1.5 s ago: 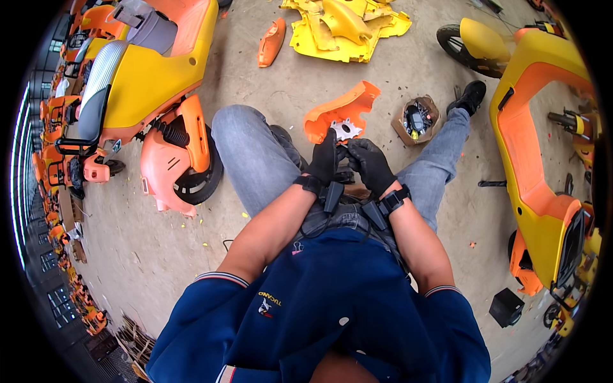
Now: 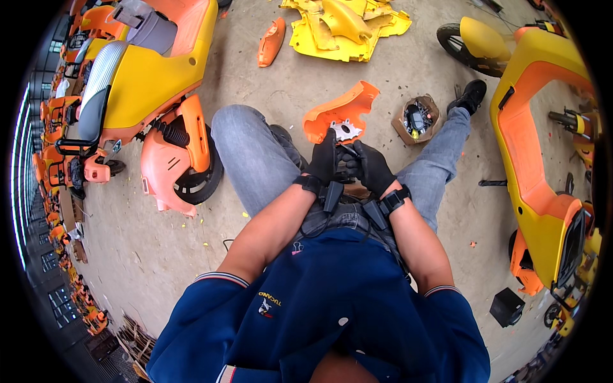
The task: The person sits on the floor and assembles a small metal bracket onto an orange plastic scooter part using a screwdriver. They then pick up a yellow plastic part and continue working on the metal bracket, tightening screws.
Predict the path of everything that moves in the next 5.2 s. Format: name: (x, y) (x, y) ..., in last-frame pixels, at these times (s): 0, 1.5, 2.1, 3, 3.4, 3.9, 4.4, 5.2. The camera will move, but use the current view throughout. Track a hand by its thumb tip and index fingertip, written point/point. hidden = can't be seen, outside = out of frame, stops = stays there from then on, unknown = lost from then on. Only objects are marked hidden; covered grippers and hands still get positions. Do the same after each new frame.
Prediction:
orange plastic scooter cover with metal bracket: (340, 113) (344, 112) (345, 112) (347, 112) (344, 113) (345, 113) (349, 111) (357, 113)
left hand: (332, 129)/(348, 131) (335, 131)/(348, 131) (335, 131)/(348, 130) (334, 130)/(347, 129) (333, 129)/(343, 126) (334, 130)/(344, 127) (337, 130)/(350, 128) (349, 140)/(354, 132)
right hand: (352, 147)/(347, 149) (355, 145)/(349, 146) (351, 146)/(344, 146) (345, 143)/(348, 150) (409, 117)/(403, 122) (384, 135)/(380, 135) (365, 137)/(362, 132) (369, 127)/(360, 138)

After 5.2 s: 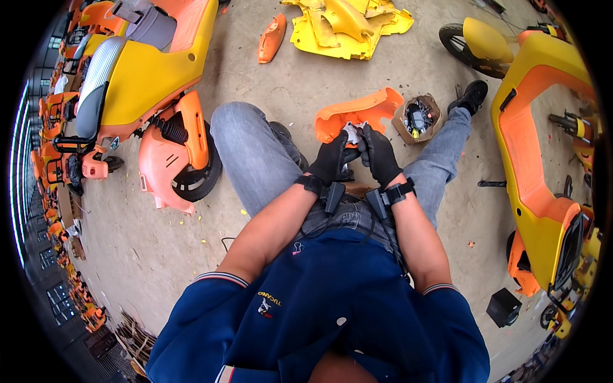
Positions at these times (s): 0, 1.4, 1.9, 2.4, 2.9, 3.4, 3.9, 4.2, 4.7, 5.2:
left hand: (349, 139)/(354, 131) (354, 150)/(355, 135) (347, 136)/(356, 135) (349, 138)/(356, 135) (350, 143)/(354, 132) (347, 136)/(356, 134) (348, 135)/(358, 135) (346, 134)/(355, 132) (348, 138)/(358, 138) (350, 145)/(355, 136)
right hand: (369, 126)/(360, 137) (358, 130)/(359, 136) (361, 131)/(362, 138) (373, 128)/(361, 136) (356, 132)/(357, 133) (357, 137)/(356, 137) (370, 131)/(360, 134) (353, 140)/(353, 135) (363, 140)/(354, 135) (373, 129)/(359, 132)

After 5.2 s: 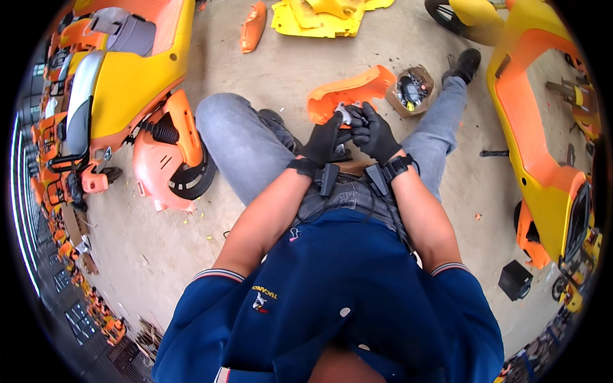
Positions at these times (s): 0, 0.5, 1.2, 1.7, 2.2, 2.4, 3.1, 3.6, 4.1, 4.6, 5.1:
right hand: (364, 105)/(349, 109) (359, 106)/(347, 108) (359, 108)/(345, 108) (346, 108)/(344, 107) (349, 112)/(349, 108) (351, 108)/(349, 109) (355, 109)/(351, 114) stops

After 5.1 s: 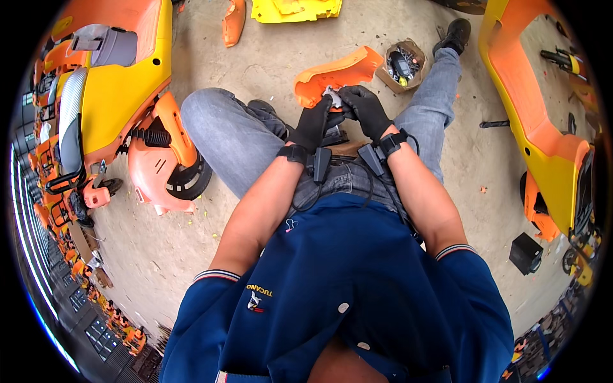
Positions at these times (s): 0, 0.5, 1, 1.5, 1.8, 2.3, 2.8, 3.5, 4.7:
orange plastic scooter cover with metal bracket: (337, 76) (345, 78) (351, 79) (349, 81) (350, 83) (328, 80) (327, 79) (327, 79) (340, 77)
small screwdriver: hidden hidden hidden hidden hidden (354, 113) (367, 104) hidden hidden
left hand: (332, 108)/(336, 99) (333, 101)/(339, 97) (338, 102)/(341, 96) (335, 103)/(340, 102) (333, 102)/(339, 99) (319, 98)/(325, 92) (317, 96)/(323, 93) (322, 101)/(326, 95) (327, 97)/(333, 93)
right hand: (344, 91)/(340, 92) (340, 91)/(342, 98) (341, 89)/(342, 90) (340, 94)/(342, 96) (340, 94)/(341, 99) (349, 91)/(342, 93) (370, 79)/(366, 84) (352, 105)/(349, 103) (363, 89)/(362, 97)

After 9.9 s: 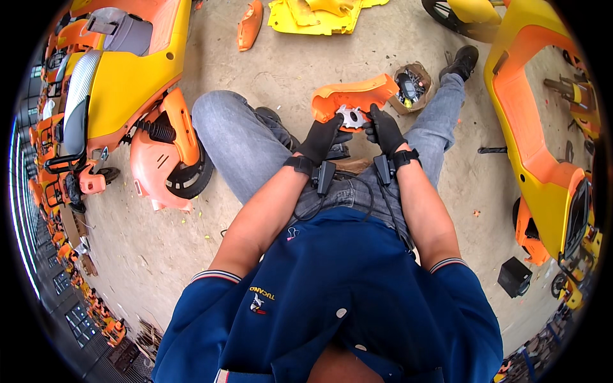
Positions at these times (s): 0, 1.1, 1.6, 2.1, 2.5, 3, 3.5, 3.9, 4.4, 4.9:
orange plastic scooter cover with metal bracket: (353, 98) (355, 97) (355, 97) (355, 96) (355, 96) (355, 96) (356, 97) (356, 98) (363, 102) (338, 99)

